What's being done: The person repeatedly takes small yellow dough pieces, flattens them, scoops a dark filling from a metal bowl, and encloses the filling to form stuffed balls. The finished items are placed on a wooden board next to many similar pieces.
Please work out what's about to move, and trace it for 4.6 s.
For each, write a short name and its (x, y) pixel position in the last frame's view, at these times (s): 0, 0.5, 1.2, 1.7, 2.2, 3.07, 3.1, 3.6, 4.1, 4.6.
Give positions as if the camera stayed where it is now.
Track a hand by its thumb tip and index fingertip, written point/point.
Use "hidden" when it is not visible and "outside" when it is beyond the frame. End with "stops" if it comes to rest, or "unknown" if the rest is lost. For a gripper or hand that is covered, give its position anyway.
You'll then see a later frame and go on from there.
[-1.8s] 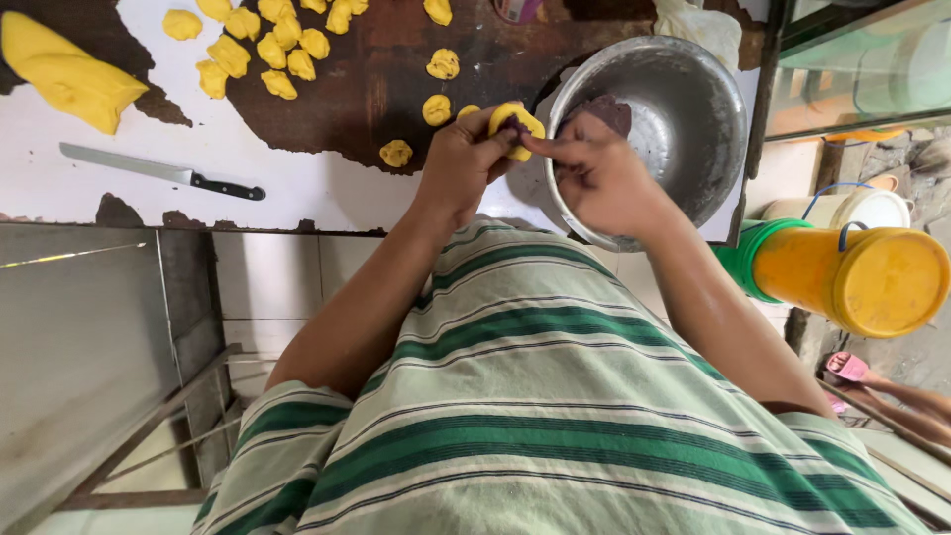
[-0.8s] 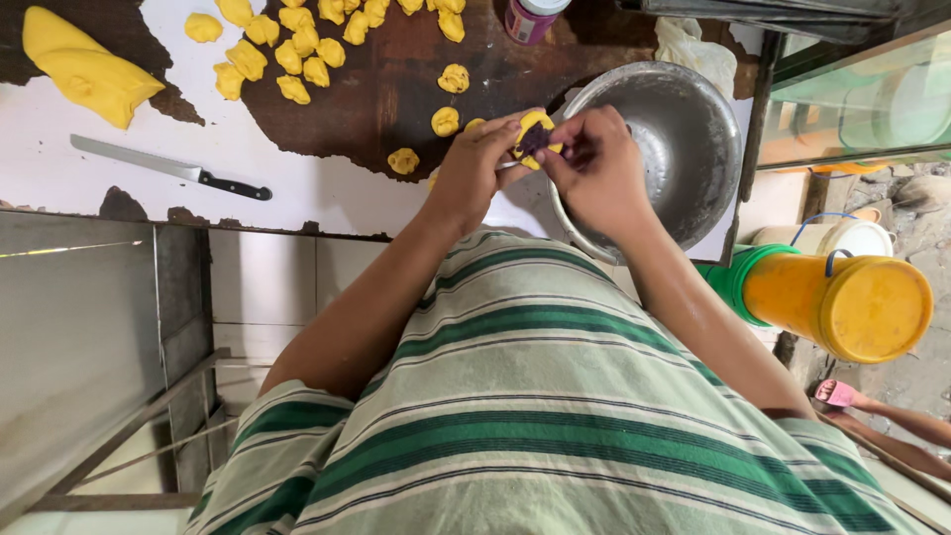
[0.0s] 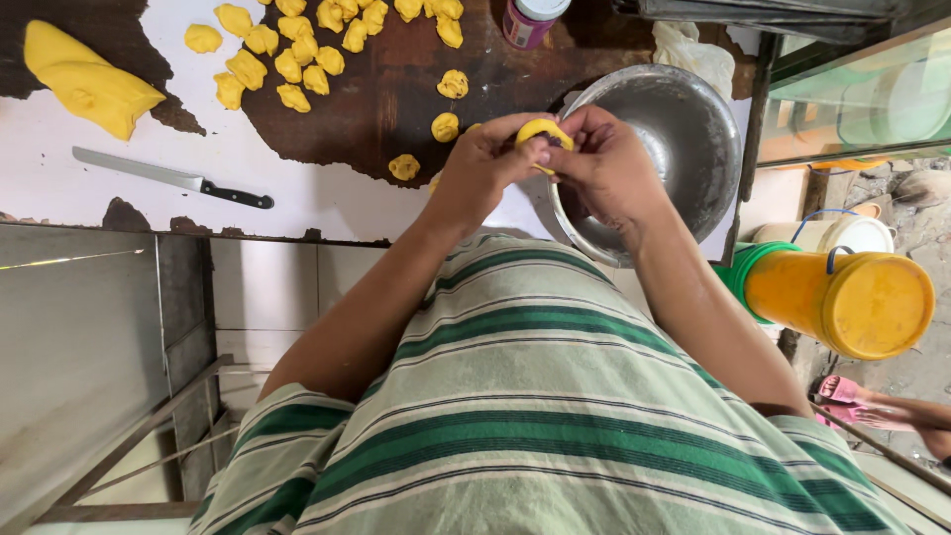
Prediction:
yellow dough piece: (544, 141) (523, 134) (503, 164) (487, 158) (472, 155) hidden hidden hidden hidden (515, 76)
yellow dough piece: hidden hidden (445, 21) (445, 21) (445, 21) (445, 21) (445, 21) (428, 102) (445, 93) (454, 144)
yellow dough piece: hidden hidden outside outside outside outside outside (422, 67) (438, 71) (378, 37)
yellow dough piece: hidden hidden outside outside outside outside outside (398, 54) (418, 53) (352, 27)
left hand: (534, 145)/(551, 128) (522, 137)/(532, 114) (484, 152)/(497, 133) (480, 168)/(470, 132) (464, 153)/(443, 106) (435, 94)/(422, 71) (436, 94)/(423, 71) (409, 63)/(410, 51) (425, 59)/(417, 35) (358, 18)/(361, 21)
right hand: (544, 154)/(551, 135) (533, 161)/(539, 130) (520, 156)/(525, 144) (492, 146)/(495, 138) (478, 152)/(475, 144) (460, 38)/outside (449, 26)/outside (415, 79)/(405, 56) (453, 60)/(440, 60) (450, 120)/(459, 132)

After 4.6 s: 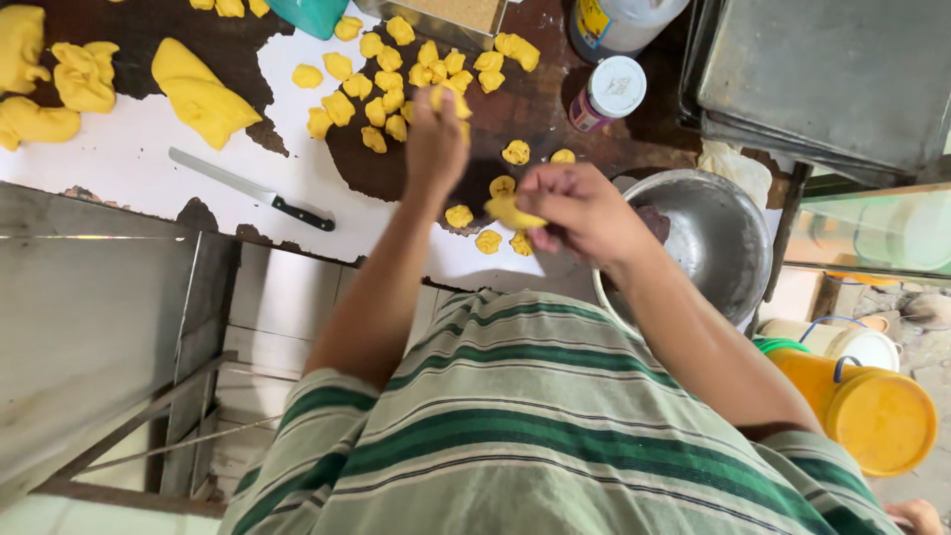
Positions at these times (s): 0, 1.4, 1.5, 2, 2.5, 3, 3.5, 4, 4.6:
yellow dough piece: (514, 214) (585, 188) (588, 186) (576, 194) (525, 256) (539, 234) (543, 237) (583, 230) (569, 229)
yellow dough piece: (459, 108) (492, 139) stops
yellow dough piece: (441, 98) (477, 134) stops
left hand: (451, 94)/(450, 95) (587, 182)/(593, 165) (583, 185)/(592, 171) (568, 207)/(585, 179) (540, 228)/(538, 245) (537, 206)/(542, 220) (542, 220)/(548, 224) (590, 220)/(590, 222) (576, 215)/(579, 219)
right hand: (521, 197)/(525, 207) (594, 205)/(622, 204) (603, 205)/(620, 186) (591, 210)/(590, 191) (597, 268)/(586, 262) (629, 260)/(640, 240) (634, 269)/(639, 248) (623, 239)/(627, 234) (633, 240)/(644, 232)

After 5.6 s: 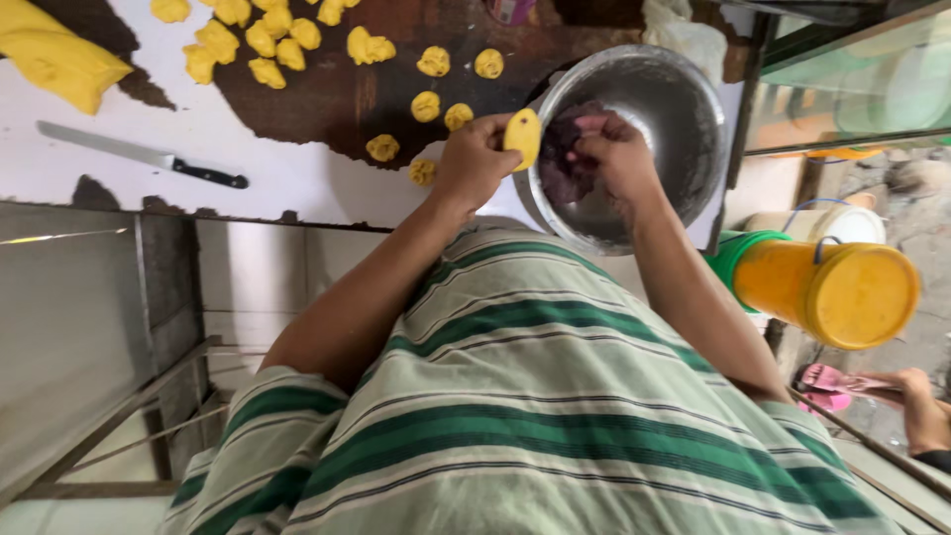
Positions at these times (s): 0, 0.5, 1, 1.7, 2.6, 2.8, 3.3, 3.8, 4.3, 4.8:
yellow dough piece: (522, 138) (525, 135) (549, 129) (557, 127) (513, 116) (497, 129) (433, 117) (366, 109) (366, 109) (352, 116)
yellow dough piece: (380, 49) (380, 49) (380, 49) (380, 49) (380, 49) (380, 49) (380, 49) (380, 49) (376, 56) (469, 158)
lump of dark purple filling: (569, 144) (537, 129) (545, 128) (548, 127) (523, 120) hidden hidden hidden hidden hidden
left hand: (517, 155)/(520, 124) (526, 153)/(530, 121) (544, 143)/(551, 108) (544, 138)/(564, 103) (510, 112)/(515, 96) (498, 121)/(499, 112) (449, 141)/(449, 110) (399, 131)/(391, 115) (377, 125)/(377, 126) (440, 135)/(451, 134)
right hand: (581, 143)/(577, 126) (567, 167)/(551, 122) (584, 141)/(584, 118) (587, 142)/(571, 127) (540, 140)/(530, 108) (517, 131)/(510, 104) (461, 124)/(467, 118) (414, 124)/(403, 119) (383, 61)/(390, 37) (465, 160)/(458, 136)

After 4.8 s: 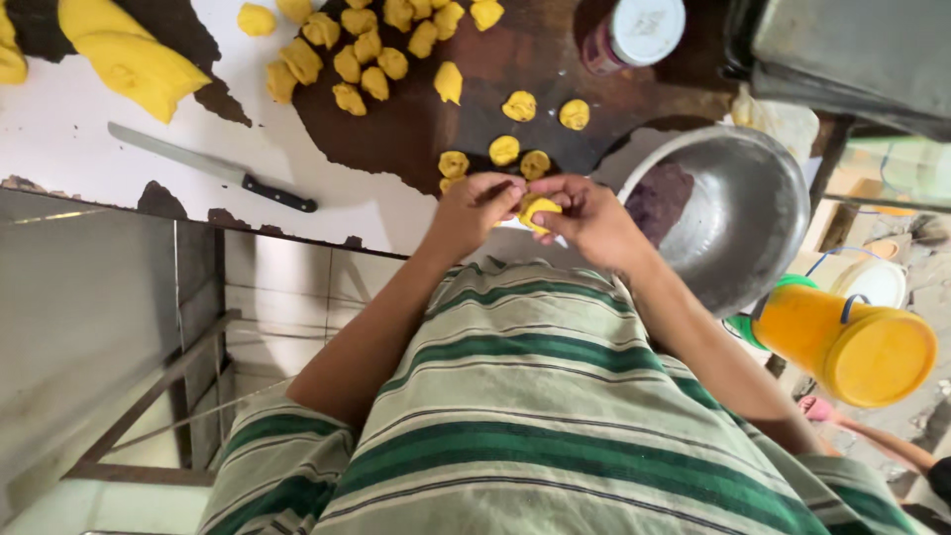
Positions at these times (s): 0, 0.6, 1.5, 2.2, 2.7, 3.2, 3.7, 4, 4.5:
yellow dough piece: (539, 214) (553, 213) (551, 200) (649, 207) (672, 217) (642, 222) (621, 226) (623, 223) (633, 226)
lump of dark purple filling: hidden hidden hidden (684, 225) (647, 205) (629, 199) hidden hidden hidden
left hand: (516, 191)/(524, 189) (530, 182)/(543, 186) (535, 194)/(541, 179) (635, 204)/(641, 182) (640, 206)/(657, 179) (622, 206)/(634, 181) (605, 200)/(615, 195) (602, 193)/(606, 152) (610, 202)/(609, 169)
right hand: (537, 217)/(531, 191) (588, 211)/(572, 214) (596, 196)/(594, 181) (704, 232)/(695, 216) (672, 224)/(671, 210) (652, 200)/(649, 188) (627, 216)/(635, 197) (625, 222)/(631, 214) (631, 201)/(631, 190)

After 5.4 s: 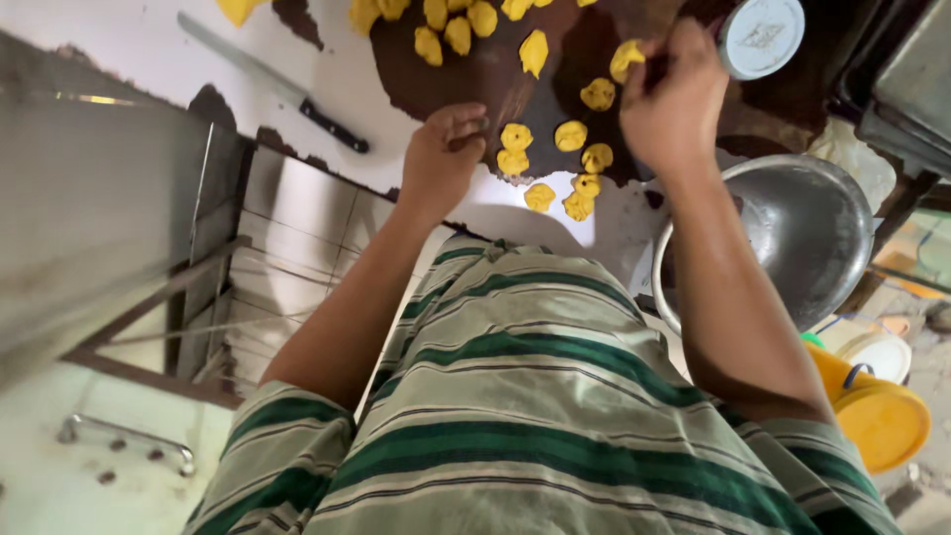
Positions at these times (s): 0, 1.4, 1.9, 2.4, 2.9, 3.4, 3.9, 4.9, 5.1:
yellow dough piece: (627, 61) (555, 62) stops
yellow dough piece: (533, 52) (641, 244) (626, 213) (624, 222) (650, 232) (694, 259) (697, 256) (765, 271) (763, 276)
lump of dark purple filling: hidden hidden hidden (655, 247) (662, 262) (685, 255) (686, 249) hidden hidden
left hand: (478, 142)/(479, 111) (632, 234)/(624, 232) (614, 202)/(619, 194) (623, 218)/(624, 212) (646, 231)/(650, 216) (673, 263)/(699, 235) (677, 245)/(697, 223) (718, 236)/(736, 224) (717, 242)/(730, 234)
right hand: (651, 69)/(659, 59) (633, 250)/(647, 253) (673, 258)/(686, 250) (643, 248)/(658, 243) (651, 260)/(659, 259) (682, 254)/(709, 245) (698, 256)/(694, 244) (742, 298)/(755, 272) (757, 276)/(773, 267)

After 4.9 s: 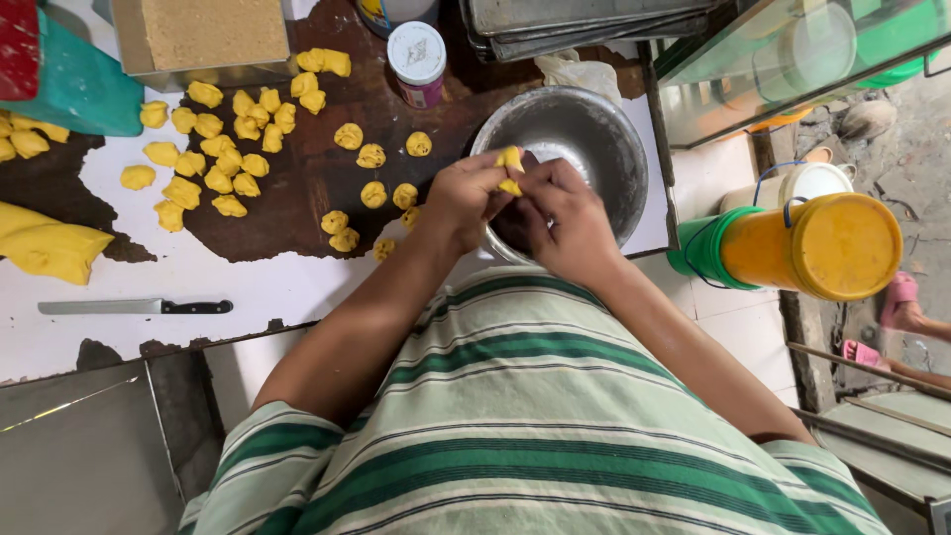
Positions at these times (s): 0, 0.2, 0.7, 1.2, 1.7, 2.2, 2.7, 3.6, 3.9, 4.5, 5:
yellow dough piece: (510, 169) (510, 175) (456, 178) (250, 234) (47, 142) (207, 150) (168, 223) stops
yellow dough piece: (272, 138) (272, 138) (272, 138) (272, 138) (272, 138) (280, 130) (328, 159) (421, 198) (426, 198) (394, 225) (402, 228)
left hand: (509, 169)/(520, 153) (513, 174)/(522, 162) (492, 196)/(492, 180) (387, 205)/(385, 194) (249, 216)/(248, 191) (268, 133)/(242, 122) (290, 165)/(295, 159) (399, 189)/(405, 180) (399, 189)/(414, 184) (376, 227)/(383, 214) (385, 229)/(393, 217)
right hand: (531, 200)/(516, 175) (529, 177)/(532, 163) (506, 169)/(515, 165) (408, 211)/(393, 198) (292, 151)/(298, 147) (329, 177)/(326, 165) (306, 152)/(302, 145) (413, 207)/(426, 191) (431, 176)/(413, 188) (502, 186)/(501, 177) (487, 226)/(489, 210)

